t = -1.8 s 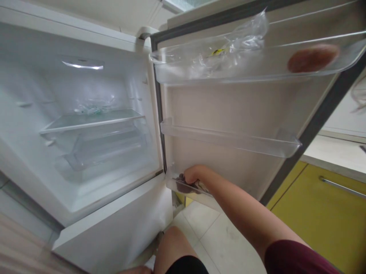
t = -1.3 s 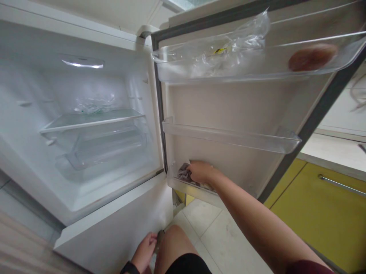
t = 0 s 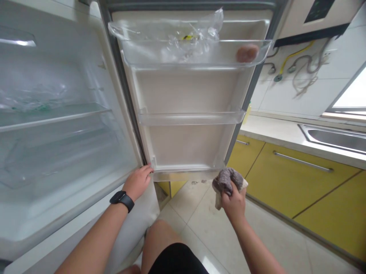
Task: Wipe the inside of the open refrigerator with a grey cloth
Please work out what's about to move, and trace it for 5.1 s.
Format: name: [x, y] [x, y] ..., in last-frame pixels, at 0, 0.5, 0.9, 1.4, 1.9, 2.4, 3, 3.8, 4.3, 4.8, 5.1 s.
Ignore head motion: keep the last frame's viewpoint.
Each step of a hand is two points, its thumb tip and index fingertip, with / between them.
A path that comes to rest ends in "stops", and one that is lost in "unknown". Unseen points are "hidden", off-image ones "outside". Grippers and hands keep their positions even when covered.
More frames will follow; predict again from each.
grey cloth: [228, 184] [172, 180] [207, 179] [241, 139] [150, 122] [238, 126] [150, 120] [249, 122] [263, 108] [283, 89] [279, 89]
white refrigerator door: [189, 103] [189, 103] [189, 103] [189, 103] [189, 103] [189, 103] [189, 103] [189, 103] [189, 103] [195, 106] [196, 105]
left hand: [147, 176]/[154, 173] [149, 176]/[155, 173] [148, 177]/[155, 173] [148, 179]/[155, 172] [147, 178]/[154, 173] [148, 178]/[156, 172] [147, 180]/[155, 172] [147, 181]/[156, 172] [146, 180]/[152, 172] [143, 182]/[146, 168] [142, 182]/[146, 169]
right hand: [223, 190]/[226, 180] [173, 193]/[172, 178] [207, 189]/[207, 178] [228, 148]/[236, 136] [152, 137]/[151, 120] [227, 131]/[233, 121] [153, 134]/[152, 117] [247, 122]/[247, 117] unknown

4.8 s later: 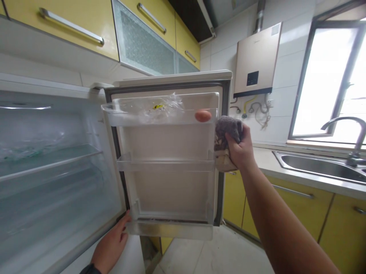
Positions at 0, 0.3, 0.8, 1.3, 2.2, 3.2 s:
grey cloth: [227, 139] [224, 139] [226, 155] [228, 160] [236, 158] [177, 248]
white refrigerator door: [167, 154] [167, 154] [166, 153] [165, 156] [165, 157] [165, 167]
left hand: [123, 231]/[129, 213] [122, 231]/[129, 213] [121, 232]/[130, 214] [118, 235]/[126, 220] [112, 237]/[120, 223] outside/[151, 249]
right hand: [226, 135]/[235, 123] [226, 138]/[231, 120] [227, 155]/[229, 140] [229, 163]/[230, 146] [235, 157]/[236, 140] [189, 258]/[176, 241]

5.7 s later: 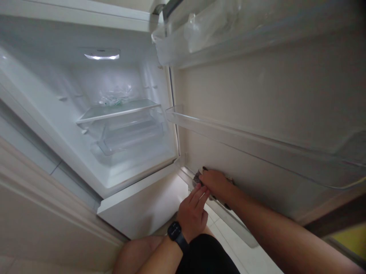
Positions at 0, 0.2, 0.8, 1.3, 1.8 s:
grey cloth: [201, 180] [207, 177] [202, 159] [205, 160] outside
left hand: [199, 210]/[209, 192] [200, 210]/[211, 192] [208, 211]/[219, 191] [207, 212]/[220, 191] [207, 212]/[223, 191]
right hand: [204, 180]/[203, 182] [212, 179]/[209, 178] [203, 161]/[203, 161] [206, 163]/[204, 161] [351, 212]/outside

